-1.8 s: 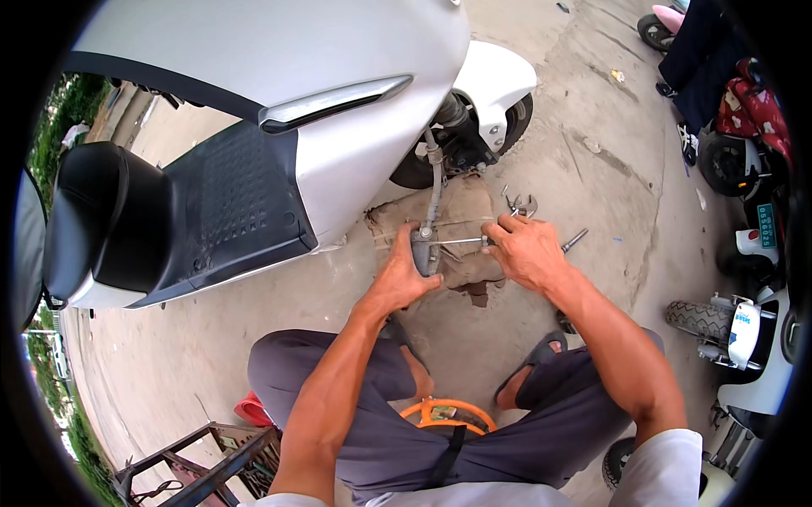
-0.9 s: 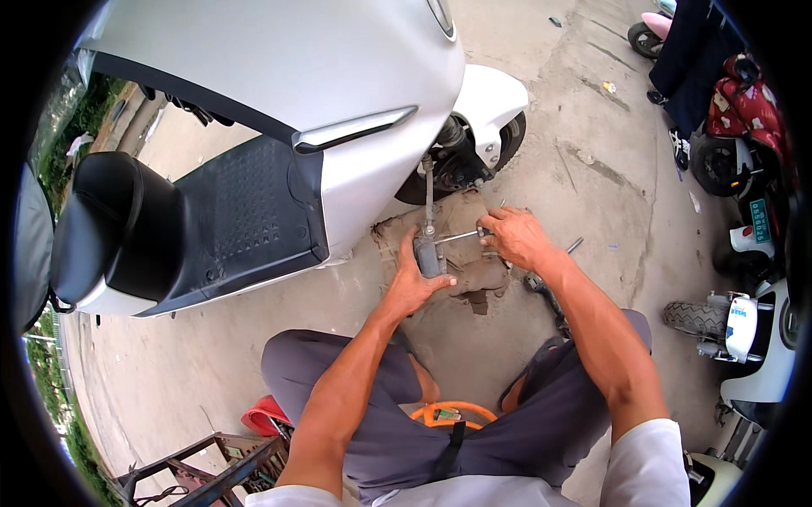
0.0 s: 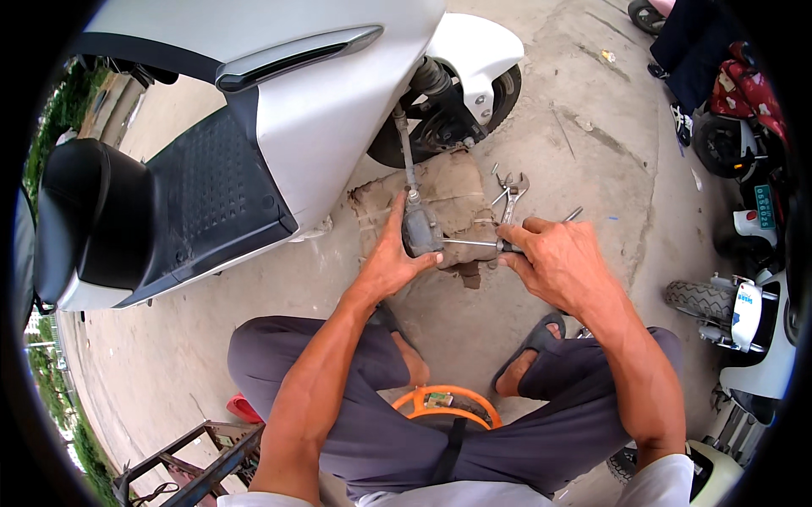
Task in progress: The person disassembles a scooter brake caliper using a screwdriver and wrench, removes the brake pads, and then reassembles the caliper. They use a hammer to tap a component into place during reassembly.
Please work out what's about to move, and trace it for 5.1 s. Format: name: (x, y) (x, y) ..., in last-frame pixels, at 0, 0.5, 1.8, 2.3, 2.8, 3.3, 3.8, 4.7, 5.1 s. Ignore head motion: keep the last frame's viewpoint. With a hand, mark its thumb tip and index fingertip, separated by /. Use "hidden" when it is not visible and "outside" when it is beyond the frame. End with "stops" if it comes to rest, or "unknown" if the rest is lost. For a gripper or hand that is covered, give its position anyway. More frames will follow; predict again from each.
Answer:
grey metal brake caliper: (420, 231) (417, 234) (449, 227) (441, 229) (441, 225) (450, 227) (457, 216) stops
screwdriver with dark handle: (495, 245) (479, 244) (544, 229) (531, 250) (514, 253) (504, 255) (508, 236) (492, 246) (478, 252)
left hand: (441, 260)/(399, 191) (437, 264)/(398, 195) (476, 259)/(414, 199) (468, 260)/(408, 203) (457, 252)/(413, 207) (463, 253)/(424, 179) (475, 237)/(432, 172) (467, 229)/(445, 172) (465, 230)/(442, 172)
right hand: (509, 260)/(513, 238) (508, 257)/(504, 245) (545, 247)/(552, 233) (539, 275)/(545, 242) (529, 271)/(530, 254) (520, 270)/(527, 265) (523, 249)/(528, 247) (495, 260)/(497, 253) (476, 293)/(482, 261)

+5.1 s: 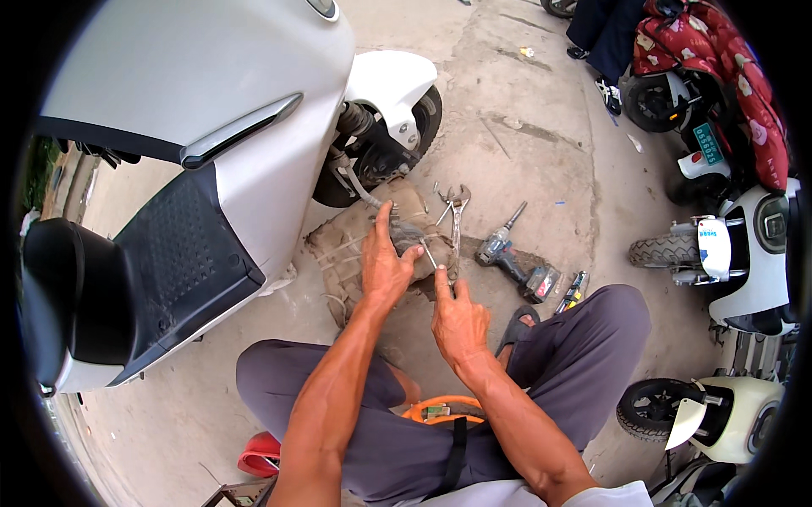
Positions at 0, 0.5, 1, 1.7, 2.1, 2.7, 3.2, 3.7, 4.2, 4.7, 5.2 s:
grey metal brake caliper: (405, 236) (403, 232) (391, 230) (384, 241) (382, 242) (369, 243) (372, 240) (375, 240) (370, 244) (365, 244) (361, 249)
screwdriver with dark handle: (435, 266) (432, 261) (425, 257) (444, 271) (442, 267) (418, 273) (408, 270) (410, 266) (391, 278) (397, 258) (412, 272)
left hand: (419, 249)/(387, 202) (416, 246)/(383, 200) (407, 245)/(373, 200) (381, 256)/(359, 205) (374, 257)/(359, 205) (362, 256)/(348, 207) (365, 253)/(354, 206) (366, 257)/(355, 207) (408, 265)/(346, 214) (398, 258)/(343, 218) (388, 272)/(343, 222)
right hand: (443, 303)/(441, 273) (434, 294)/(438, 268) (430, 289)/(432, 264) (453, 290)/(447, 270) (450, 278)/(441, 265) (424, 288)/(417, 263) (416, 297)/(413, 268) (423, 294)/(415, 262) (409, 311)/(401, 274) (406, 287)/(404, 261) (432, 294)/(426, 274)

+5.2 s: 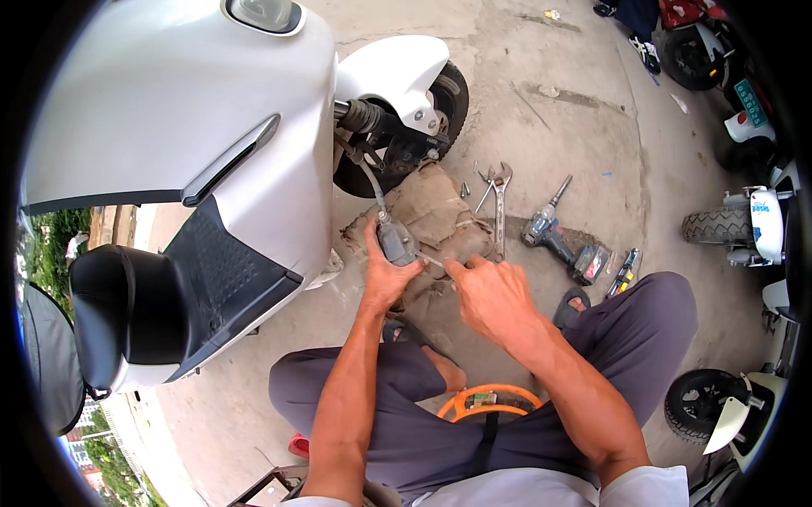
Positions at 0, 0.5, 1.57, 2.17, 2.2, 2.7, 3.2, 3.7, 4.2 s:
screwdriver with dark handle: (441, 264) (432, 272) (436, 274) (437, 265) (436, 265) (435, 260) (505, 247) (463, 343) (463, 343)
left hand: (424, 262)/(376, 215) (421, 270)/(372, 220) (434, 263)/(372, 219) (440, 249)/(380, 211) (440, 249)/(380, 211) (444, 248)/(384, 216) (439, 252)/(379, 216) (439, 258)/(380, 225) (438, 265)/(376, 231)
right hand: (464, 285)/(457, 264) (462, 286)/(448, 268) (458, 288)/(446, 266) (448, 288)/(441, 260) (448, 287)/(442, 258) (438, 291)/(434, 261) (493, 258)/(503, 240) (514, 241)/(521, 228) (514, 220)/(518, 215)

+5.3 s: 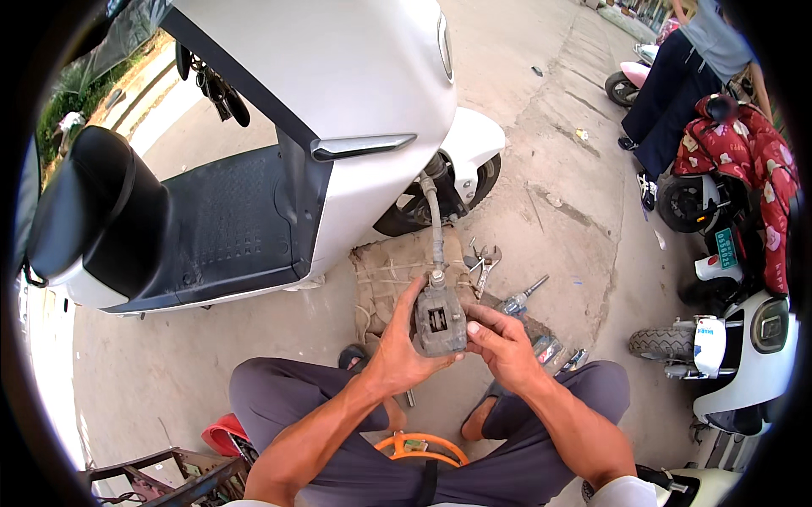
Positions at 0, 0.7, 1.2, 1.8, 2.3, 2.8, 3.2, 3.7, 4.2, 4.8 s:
grey metal brake caliper: (439, 319) (453, 319) (450, 322) (452, 320) (446, 319) (446, 318) (446, 317) (445, 317) (448, 308) (451, 289)
small metal retaining pin: hidden (480, 323) (480, 325) (476, 318) hidden hidden hidden (466, 310) (465, 300) hidden
left hand: (459, 360)/(419, 276) (454, 344)/(433, 277) (441, 353)/(426, 282) (439, 352)/(430, 279) (442, 350)/(423, 281) (442, 351)/(425, 280) (435, 353)/(427, 283) (432, 351)/(424, 281) (444, 352)/(422, 271) (455, 336)/(423, 267)
right hand: (470, 325)/(451, 309) (469, 336)/(463, 306) (465, 340)/(465, 301) (464, 337)/(466, 302) (460, 334)/(461, 302) (455, 326)/(459, 300) (451, 323)/(461, 295) (451, 318)/(460, 296) (460, 309)/(462, 291) (487, 268)/(446, 285)

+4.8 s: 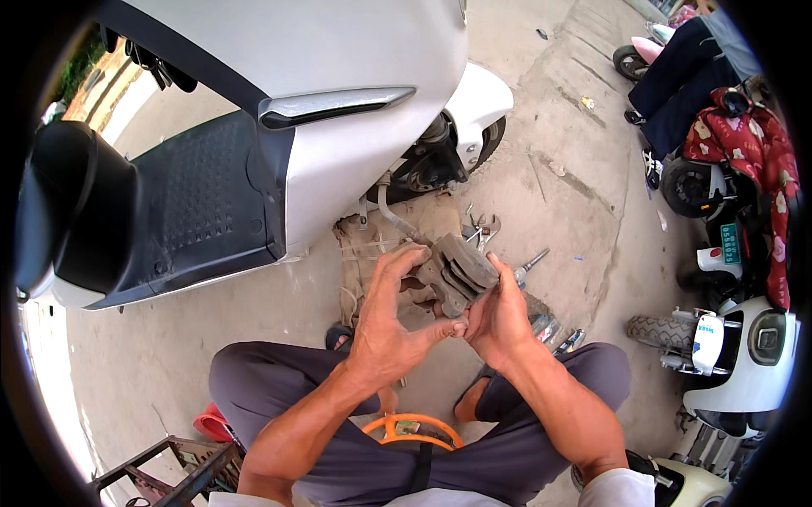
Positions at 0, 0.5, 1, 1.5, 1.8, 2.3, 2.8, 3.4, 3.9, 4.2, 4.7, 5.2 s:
grey metal brake caliper: (454, 274) (449, 271) (447, 272) (446, 273) (446, 272) (444, 271) (447, 271) (447, 274) (442, 270) (441, 276) (427, 277) (431, 283)
small metal retaining pin: hidden hidden hidden hidden hidden hidden hidden hidden (465, 262) (473, 278) hidden hidden
left hand: (458, 330)/(423, 250) (450, 316)/(419, 248) (452, 315)/(409, 247) (445, 313)/(414, 247) (450, 312)/(410, 245) (455, 311)/(410, 241) (450, 317)/(411, 247) (449, 316)/(413, 252) (439, 308)/(413, 256) (436, 299)/(419, 261) (428, 286)/(417, 262) (429, 294)/(420, 264)
right hand: (496, 250)/(446, 265) (488, 254)/(437, 268) (488, 250)/(424, 280) (486, 253)/(429, 275) (486, 251)/(428, 268) (485, 249)/(426, 270) (490, 246)/(431, 272) (493, 247)/(438, 274) (476, 264)/(443, 283) (446, 293)/(459, 269) (438, 301)/(457, 264) (446, 298)/(449, 269)

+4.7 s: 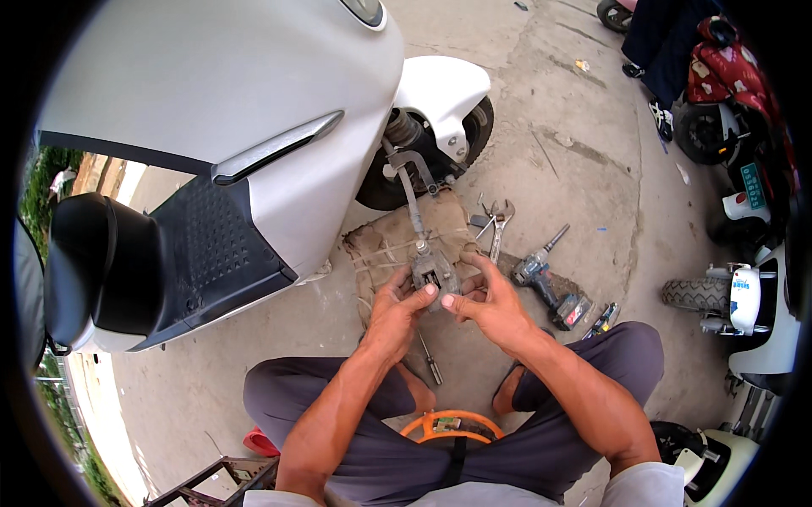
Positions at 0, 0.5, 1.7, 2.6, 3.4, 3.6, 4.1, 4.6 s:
grey metal brake caliper: (434, 276) (437, 282) (446, 291) (445, 288) (438, 290) stops
left hand: (435, 285)/(425, 262) (433, 293)/(426, 264) (426, 311)/(434, 271) (452, 321)/(425, 266) (448, 328)/(419, 269) (448, 330)/(420, 270) (444, 331)/(419, 273) (442, 325)/(412, 270)
right hand: (444, 298)/(463, 259) (451, 294)/(455, 265) (472, 268)/(470, 285) (470, 270)/(457, 285) (462, 303)/(463, 273) (466, 304)/(464, 277) (463, 305)/(460, 277) (459, 287)/(455, 280)

